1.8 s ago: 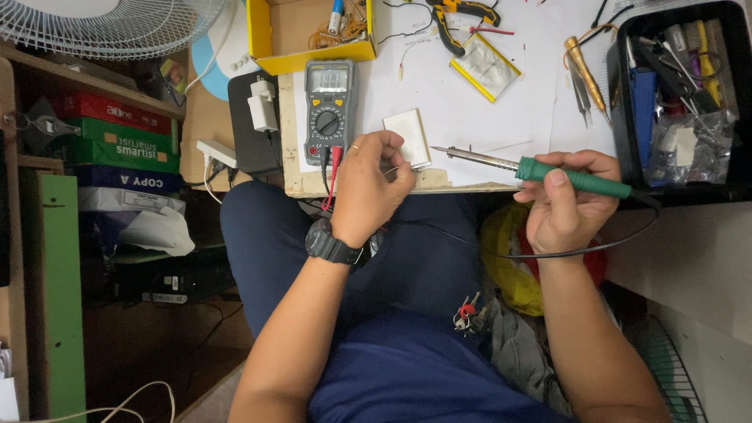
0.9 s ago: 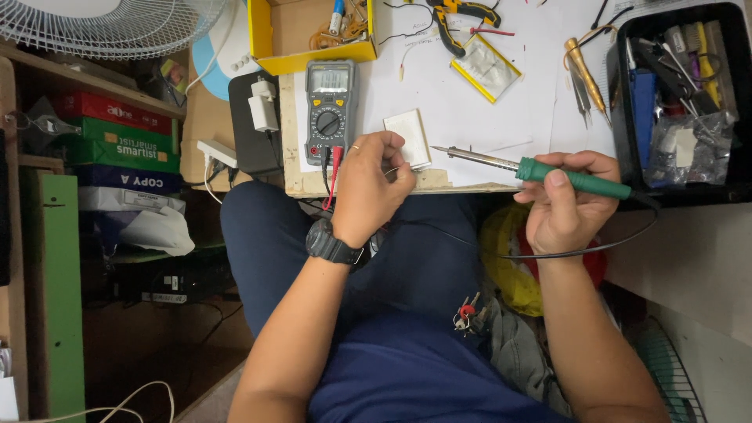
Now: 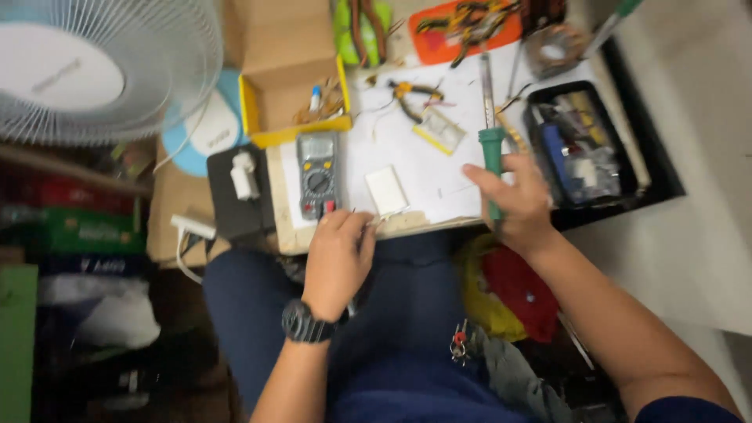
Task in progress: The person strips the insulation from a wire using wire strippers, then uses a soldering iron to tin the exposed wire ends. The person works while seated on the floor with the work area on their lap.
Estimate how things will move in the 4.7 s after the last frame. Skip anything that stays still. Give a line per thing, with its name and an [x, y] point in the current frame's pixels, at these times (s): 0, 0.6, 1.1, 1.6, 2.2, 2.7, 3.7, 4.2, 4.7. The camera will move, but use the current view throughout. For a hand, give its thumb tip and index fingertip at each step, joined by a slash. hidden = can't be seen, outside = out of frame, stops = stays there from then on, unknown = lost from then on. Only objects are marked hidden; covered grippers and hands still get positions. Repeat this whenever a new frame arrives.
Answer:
green-handled soldering iron: [491, 143] [591, 20] [591, 4] outside [583, 6] [558, 34] stops
yellow and black wire cutters: [409, 96] [409, 96] [409, 96] [409, 96] [409, 96] [409, 96] [409, 96] [409, 96] [381, 77]
short thin wire: [369, 223] [363, 225] [364, 225] [365, 226] [373, 220] [380, 214] [403, 216] [396, 211] [388, 206]
left hand: [369, 229]/[372, 219] [359, 231]/[365, 223] [362, 232]/[366, 224] [361, 236]/[371, 222] [364, 235]/[370, 224] [374, 226]/[371, 209] [395, 219]/[401, 223] [395, 217]/[396, 216] [389, 212]/[389, 207]
right hand: [486, 178]/[468, 170] [573, 6]/[600, 40] [577, 7]/[591, 21] outside/[594, 22] [560, 24]/[584, 24] [399, 224]/[383, 203] [410, 211]/[405, 218] [404, 165]/[414, 172] [383, 94]/[401, 74]

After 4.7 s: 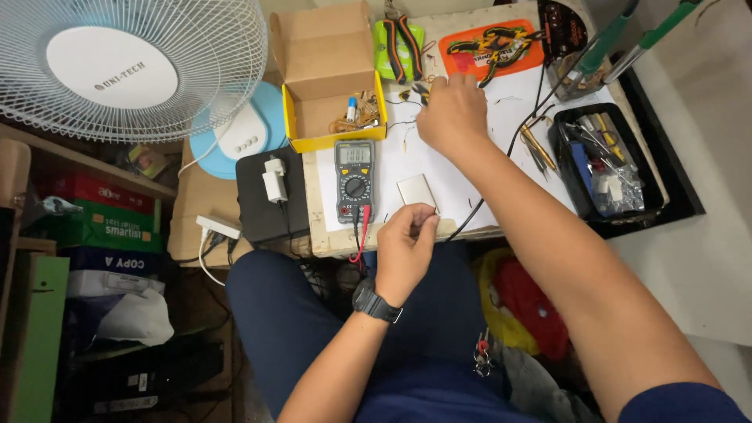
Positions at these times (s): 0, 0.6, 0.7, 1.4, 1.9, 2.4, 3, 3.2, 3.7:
yellow and black wire cutters: [423, 92] [469, 222] stops
right hand: [424, 108]/[440, 90] [466, 226]/[455, 218] [467, 223]/[454, 218] [464, 226]/[454, 219] [458, 228]/[454, 215] [458, 228]/[453, 213] stops

